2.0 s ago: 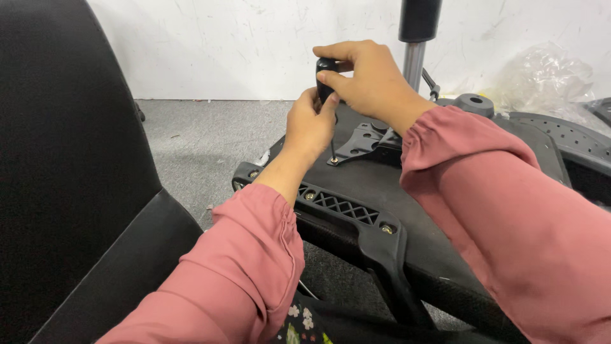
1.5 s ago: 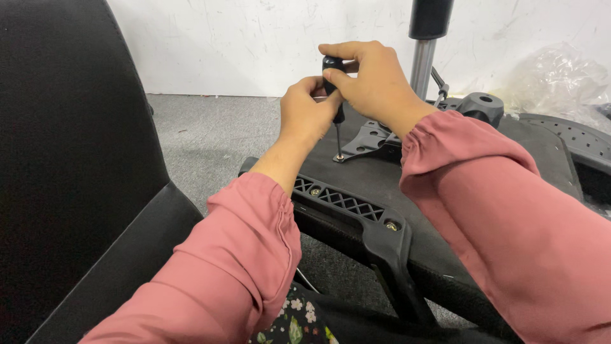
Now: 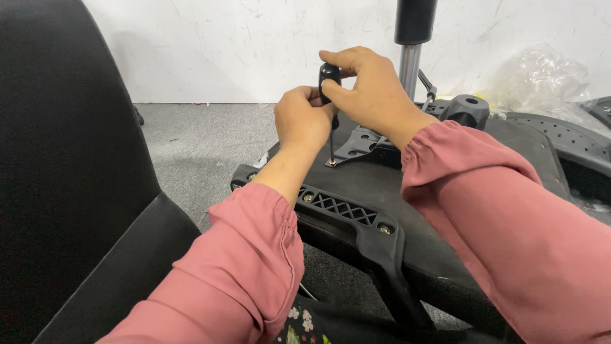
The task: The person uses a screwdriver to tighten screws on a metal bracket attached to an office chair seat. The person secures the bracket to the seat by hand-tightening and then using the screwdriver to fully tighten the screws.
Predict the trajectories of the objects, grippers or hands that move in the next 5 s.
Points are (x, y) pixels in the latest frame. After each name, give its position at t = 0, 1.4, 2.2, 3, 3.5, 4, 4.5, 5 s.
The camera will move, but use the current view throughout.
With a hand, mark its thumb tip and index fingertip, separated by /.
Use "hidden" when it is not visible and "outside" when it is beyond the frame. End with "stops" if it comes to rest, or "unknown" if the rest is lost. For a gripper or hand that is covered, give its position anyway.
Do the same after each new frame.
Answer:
left hand: (338, 104)/(323, 100) (333, 171)/(307, 157) (333, 171)/(328, 157) stops
right hand: (326, 84)/(318, 51) (337, 73)/(337, 49) (315, 74)/(313, 51) (311, 78)/(306, 50) (308, 84)/(300, 53) (319, 85)/(319, 53) (316, 80)/(311, 44) (330, 68)/(324, 42)

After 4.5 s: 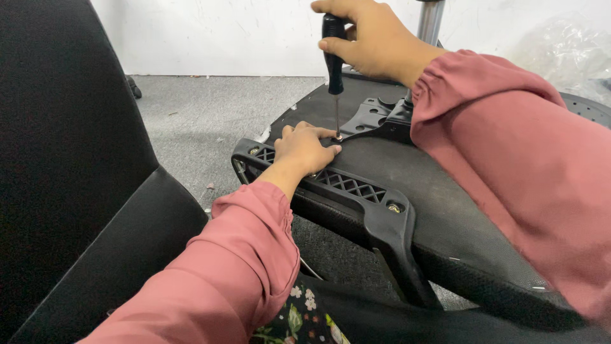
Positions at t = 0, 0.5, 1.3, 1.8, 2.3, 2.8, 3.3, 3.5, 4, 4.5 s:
black-handled screwdriver: (335, 75) (344, 73) (346, 78) (406, 118) (390, 157) (432, 178) (503, 186) (546, 183) outside (605, 252)
left hand: (338, 151)/(332, 135) (339, 151)/(332, 136) (334, 148)/(322, 137) (277, 143)/(275, 139) (219, 183)/(218, 176) (444, 124)/(446, 124) (496, 179)/(482, 175) (507, 170)/(478, 123) (462, 164)/(445, 132) (459, 137)/(446, 139)
right hand: (320, 46)/(315, 4) (336, 33)/(329, 2) (331, 55)/(338, 11) (462, 85)/(463, 112) (424, 138)/(444, 153) (450, 198)/(457, 170) (514, 209)/(519, 185) (574, 211)/(584, 189) outside (588, 269)/(592, 280)

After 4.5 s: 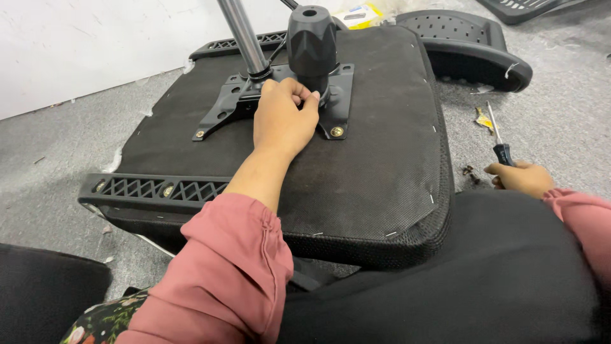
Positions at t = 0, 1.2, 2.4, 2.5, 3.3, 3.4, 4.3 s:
black-handled screwdriver: (502, 152) (473, 160) (471, 158) (493, 154) (468, 158) (474, 153) (417, 15)
left hand: (316, 96)/(307, 103) (316, 96)/(308, 103) (320, 98)/(312, 104) (320, 98)/(312, 104) (322, 99)/(312, 109) (323, 99)/(313, 108) (280, 104)/(280, 105)
right hand: (492, 173)/(499, 181) (474, 180)/(484, 175) (475, 178)/(483, 173) (488, 172)/(494, 176) (465, 177)/(475, 176) (471, 174)/(478, 170) (387, 53)/(397, 43)

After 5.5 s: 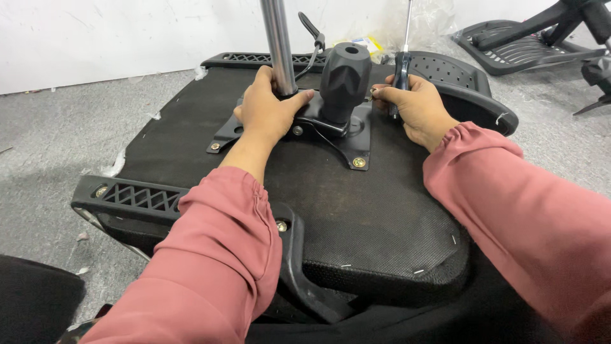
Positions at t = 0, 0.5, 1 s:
black-handled screwdriver: (403, 60) (416, 60) (396, 59)

